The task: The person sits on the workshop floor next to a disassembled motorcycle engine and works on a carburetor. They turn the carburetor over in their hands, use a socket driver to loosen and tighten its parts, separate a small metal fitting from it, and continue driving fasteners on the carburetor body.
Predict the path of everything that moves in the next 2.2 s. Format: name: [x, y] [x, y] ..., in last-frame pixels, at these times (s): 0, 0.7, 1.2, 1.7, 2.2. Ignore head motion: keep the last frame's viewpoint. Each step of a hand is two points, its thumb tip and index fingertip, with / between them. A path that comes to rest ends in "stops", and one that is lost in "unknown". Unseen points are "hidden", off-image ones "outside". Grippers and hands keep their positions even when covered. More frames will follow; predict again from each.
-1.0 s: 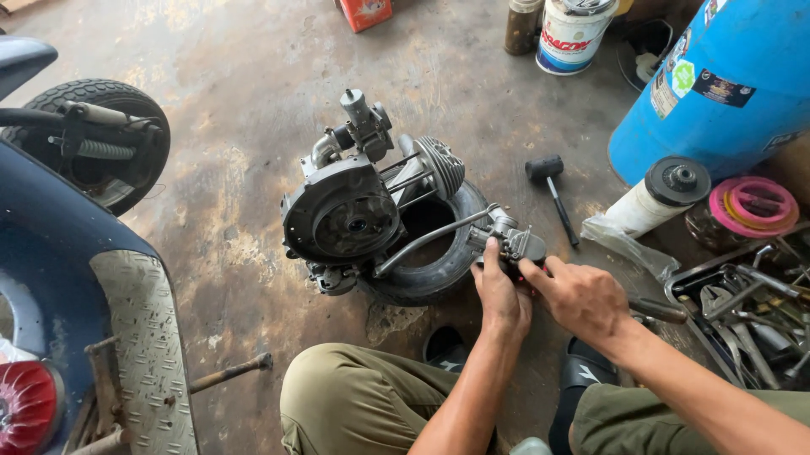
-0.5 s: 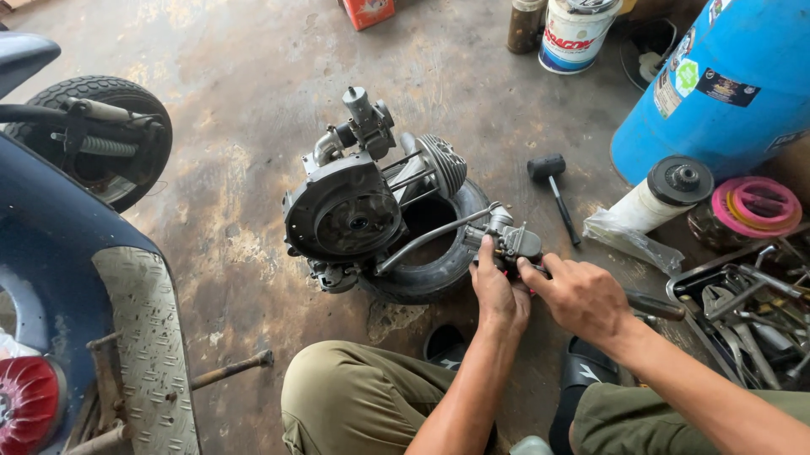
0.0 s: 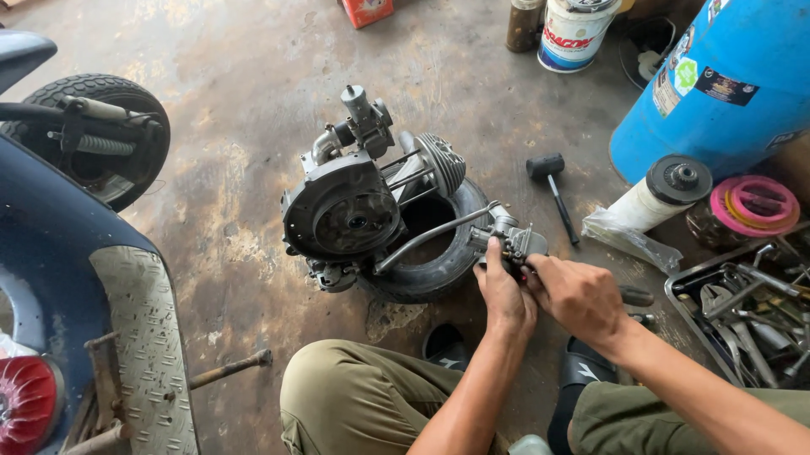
gray metal carburetor: [511, 240] [480, 229] [474, 226] [476, 232] [479, 242]
metal socket driver: [590, 283] [589, 258] [585, 268] [578, 265] [578, 272]
left hand: [491, 236]/[489, 246] [458, 221]/[454, 233] [451, 220]/[448, 232] [455, 223]/[451, 236] [457, 229]/[458, 240]
right hand: [531, 273]/[531, 260] [548, 251]/[554, 238] [542, 264]/[552, 259] [539, 257]/[554, 255] [539, 265]/[550, 268]

